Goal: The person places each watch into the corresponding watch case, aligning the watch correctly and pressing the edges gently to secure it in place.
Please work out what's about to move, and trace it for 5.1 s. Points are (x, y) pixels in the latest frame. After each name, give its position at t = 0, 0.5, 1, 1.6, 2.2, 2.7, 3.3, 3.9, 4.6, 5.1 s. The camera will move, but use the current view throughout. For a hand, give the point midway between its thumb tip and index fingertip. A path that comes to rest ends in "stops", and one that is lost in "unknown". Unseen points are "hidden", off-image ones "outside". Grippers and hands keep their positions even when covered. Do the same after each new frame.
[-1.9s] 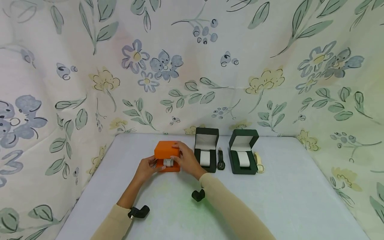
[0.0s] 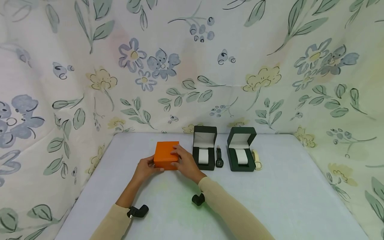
left hand: (160, 162) (159, 158) (159, 156) (166, 155) (175, 156) (184, 154) (193, 154) (198, 154) (203, 154) (203, 154)
right hand: (170, 159) (170, 158) (176, 157) (192, 156) (209, 152) (217, 150) (220, 152) (218, 157) stops

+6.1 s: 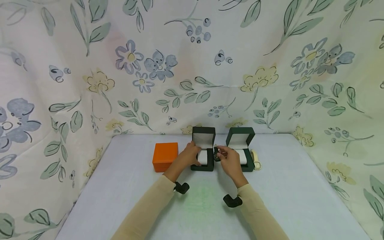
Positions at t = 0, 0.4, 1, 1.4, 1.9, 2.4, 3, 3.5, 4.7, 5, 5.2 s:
black wristwatch: (217, 157) (216, 157) (215, 155) (217, 154) (217, 152) (216, 152) (209, 156) (208, 156) (203, 152) stops
left hand: (201, 160) (201, 159) (201, 156) (202, 154) (203, 156) (202, 157) (201, 156) (201, 156) (197, 151) stops
right hand: (217, 151) (216, 150) (215, 149) (217, 147) (218, 146) (218, 145) (211, 148) (209, 152) stops

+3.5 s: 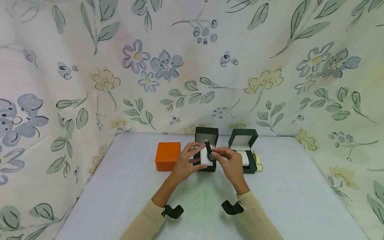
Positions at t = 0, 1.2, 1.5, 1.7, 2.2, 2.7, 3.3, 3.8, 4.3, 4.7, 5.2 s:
black wristwatch: (212, 156) (207, 152) (208, 150) (209, 150) (209, 150) (209, 149) (208, 149) (206, 149) (209, 153) stops

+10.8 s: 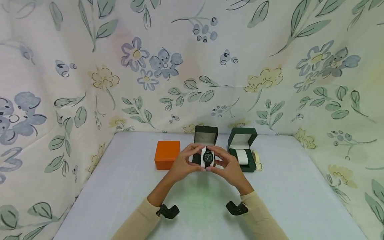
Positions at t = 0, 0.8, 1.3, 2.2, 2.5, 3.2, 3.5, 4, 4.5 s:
black wristwatch: (208, 157) (206, 153) (206, 147) (205, 145) (205, 148) (205, 151) stops
white watch cushion: (207, 157) (206, 155) (206, 148) (205, 147) (205, 150) (205, 153) stops
left hand: (204, 158) (203, 154) (203, 147) (203, 146) (203, 149) (203, 153) stops
right hand: (208, 158) (209, 155) (209, 149) (208, 147) (208, 150) (207, 154) stops

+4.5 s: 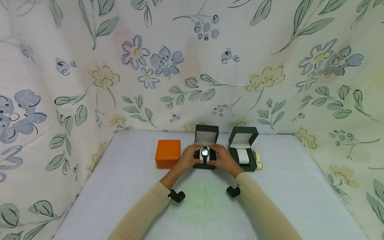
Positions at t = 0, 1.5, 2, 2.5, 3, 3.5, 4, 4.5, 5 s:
right hand: (207, 155) (217, 135) (216, 124) (214, 125) (212, 127) (211, 131) (211, 134) (211, 137) (211, 138)

